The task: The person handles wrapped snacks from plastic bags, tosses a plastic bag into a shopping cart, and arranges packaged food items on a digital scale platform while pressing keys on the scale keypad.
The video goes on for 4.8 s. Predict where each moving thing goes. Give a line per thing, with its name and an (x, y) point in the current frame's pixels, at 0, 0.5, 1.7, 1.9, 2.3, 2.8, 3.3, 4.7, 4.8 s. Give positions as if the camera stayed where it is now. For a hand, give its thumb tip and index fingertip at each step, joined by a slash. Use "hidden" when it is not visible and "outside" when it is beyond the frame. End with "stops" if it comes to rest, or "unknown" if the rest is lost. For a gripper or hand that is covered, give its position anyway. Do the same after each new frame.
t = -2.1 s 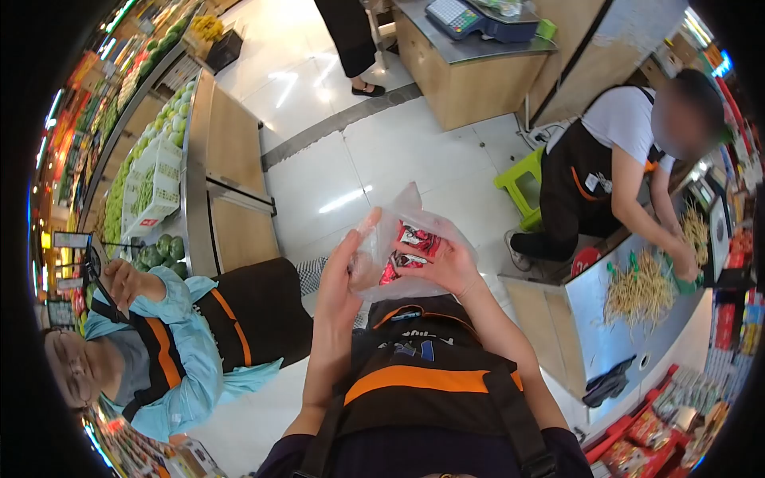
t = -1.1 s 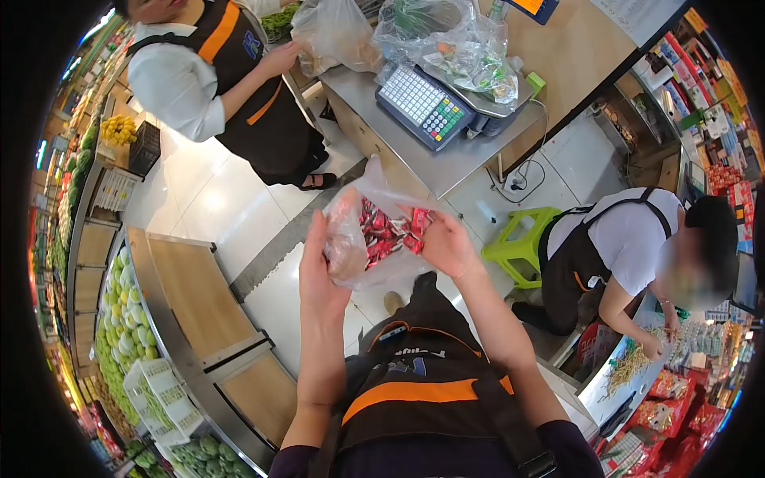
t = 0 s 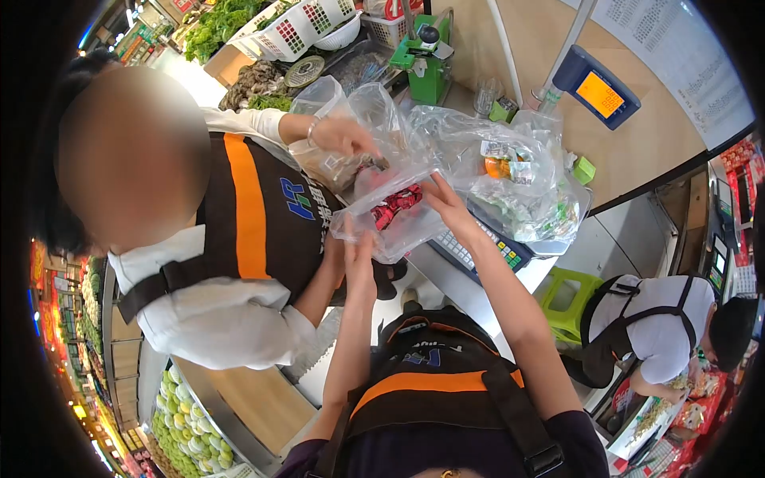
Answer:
small red wrapped snack: hidden hidden (402, 231) (399, 238) (403, 213) (432, 247) (476, 282) (483, 286) (477, 284)
left hand: (369, 234)/(353, 217) (398, 278)/(410, 258) (407, 240)/(408, 232) (398, 234)/(402, 226) (397, 205)/(400, 203) (430, 244)/(431, 235) (475, 291)/(478, 272) stops
right hand: (427, 196)/(430, 172) (429, 264)/(420, 255) (489, 308)/(489, 295) (483, 295)/(483, 282) (473, 295)/(471, 284) (482, 300)/(483, 284) (481, 302)/(493, 288) (494, 290)/(502, 281) (492, 294)/(501, 286)

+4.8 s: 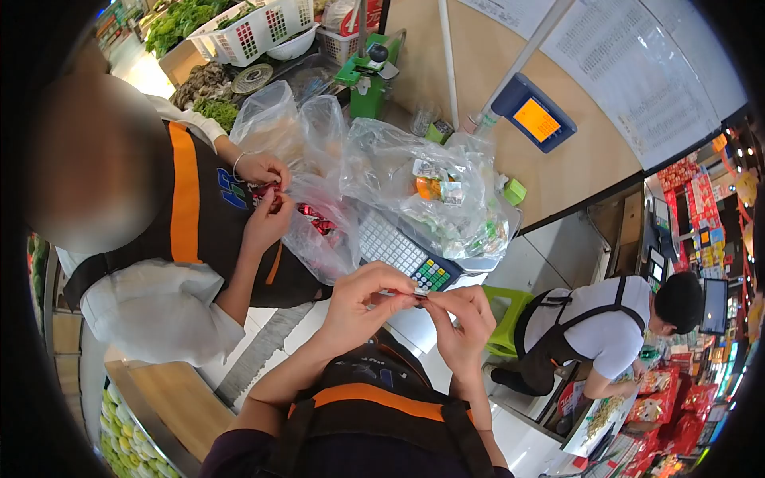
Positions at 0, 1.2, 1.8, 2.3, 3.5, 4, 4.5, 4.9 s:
small red wrapped snack: (410, 294) (389, 294) (395, 299) (393, 300) (451, 275) (464, 300) (471, 319) (474, 325)
left hand: (408, 299)/(411, 287) (374, 306)/(371, 300) (381, 308)/(369, 307) (375, 313)/(368, 312) (427, 341)/(447, 294) (447, 309)/(451, 272) (457, 313)/(456, 308) (466, 314)/(464, 314)
right hand: (425, 304)/(434, 296) (398, 305)/(403, 304) (401, 304)/(409, 305) (403, 302)/(412, 308) (443, 297)/(451, 289) (472, 315)/(475, 313) (478, 331)/(485, 327) (484, 329)/(487, 326)

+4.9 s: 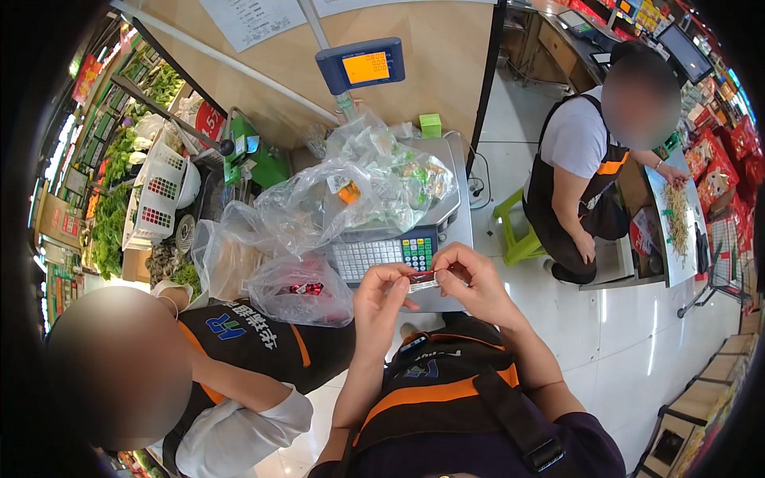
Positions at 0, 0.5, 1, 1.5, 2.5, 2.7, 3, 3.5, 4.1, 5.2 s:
small red wrapped snack: (423, 281) (436, 284) (570, 235) (593, 255) (588, 247) hidden hidden hidden hidden hidden
small red wrapped snack: hidden hidden hidden hidden hidden (317, 282) (315, 297) (404, 287) (417, 288) (452, 324)
left hand: (404, 279)/(404, 280) (413, 282)/(415, 282) (429, 308)/(438, 294) (323, 307)/(317, 300) (313, 268)/(306, 269) (306, 272)/(311, 275) (314, 309)/(321, 307) (389, 301)/(392, 288) (408, 291)/(418, 286) (448, 332)/(447, 314)
right hand: (439, 275)/(441, 271) (452, 273)/(452, 270) (568, 238)/(569, 237) (591, 260)/(589, 257) (586, 250)/(593, 245) (587, 257)/(597, 260) (478, 276)/(475, 273) (412, 269)/(402, 267) (420, 273)/(411, 259) (466, 337)/(468, 324)

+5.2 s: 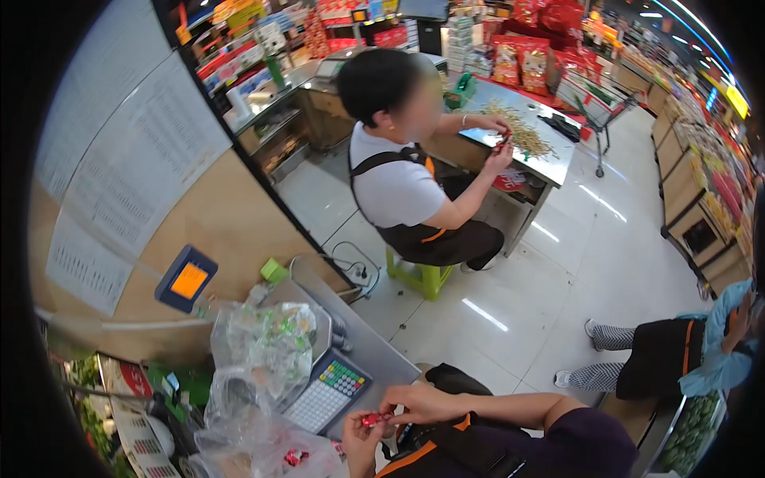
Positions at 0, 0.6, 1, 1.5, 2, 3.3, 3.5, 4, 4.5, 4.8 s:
small red wrapped snack: (377, 418) (408, 376) (425, 346) (405, 346) (397, 371) (419, 354) (416, 355) (681, 453) (410, 374) (368, 398)
left hand: (381, 424)/(370, 413) (414, 381)/(406, 371) (432, 354)/(425, 342) (407, 352)/(405, 342) (392, 367)/(392, 365) (401, 337)/(409, 346) (401, 336)/(411, 343) (325, 422)/(345, 416) (263, 475)/outside (240, 364)/(251, 351)
right hand: (391, 421)/(385, 411) (424, 372)/(419, 365) (438, 348)/(437, 343) (419, 350)/(417, 343) (406, 373)/(405, 363) (439, 350)/(437, 351) (432, 357)/(432, 354) (674, 446)/(679, 440) (426, 380)/(425, 381) (383, 398)/(385, 396)

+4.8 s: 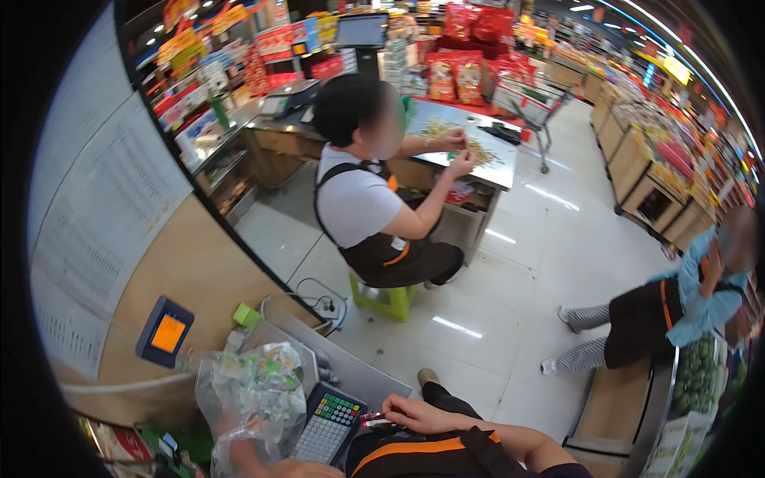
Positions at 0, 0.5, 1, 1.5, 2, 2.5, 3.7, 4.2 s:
small red wrapped snack: (373, 418) (381, 414) (391, 393) (350, 387) (328, 403) (312, 385) (315, 392) (314, 392)
left hand: (240, 409)/(247, 394) (286, 409)/(280, 399) (293, 408)/(279, 390) (365, 419)/(366, 415) (325, 419)/(303, 406) (312, 399)/(298, 386) (268, 472)/(254, 460) (299, 409)/(287, 395)
right hand: (387, 415)/(388, 413) (385, 408)/(386, 409) (397, 383)/(396, 385) (356, 376)/(355, 376) (338, 388)/(336, 389) (324, 371)/(321, 370) (319, 380)/(319, 380) (322, 379)/(322, 377)

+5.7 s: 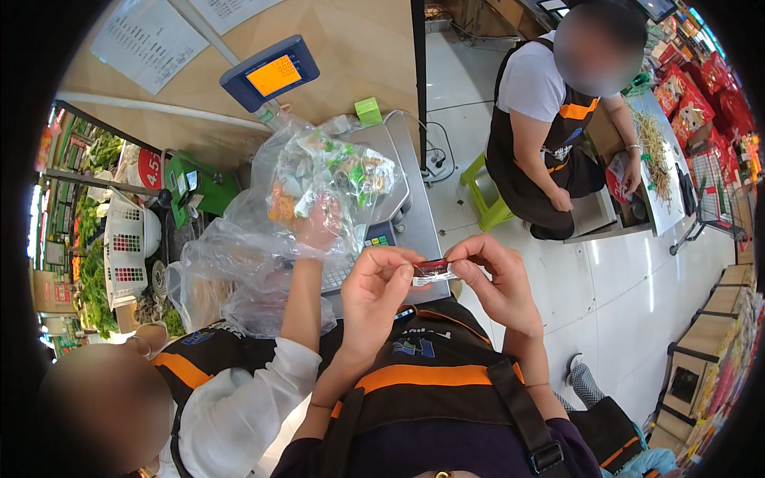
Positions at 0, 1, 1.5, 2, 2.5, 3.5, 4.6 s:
small red wrapped snack: (433, 271) (427, 255) (435, 251) (440, 248) (447, 243) (467, 235) (596, 213)
left hand: (407, 266)/(408, 264) (401, 276)/(402, 257) (430, 292)/(432, 256) (437, 288)/(439, 253) (446, 284)/(449, 249) (465, 275)/(467, 242) (512, 348)/(519, 329)
right hand: (454, 266)/(453, 259) (452, 251)/(451, 245) (460, 248)/(458, 244) (464, 244)/(460, 240) (471, 238)/(468, 236) (488, 233)/(484, 230) (606, 221)/(600, 223)

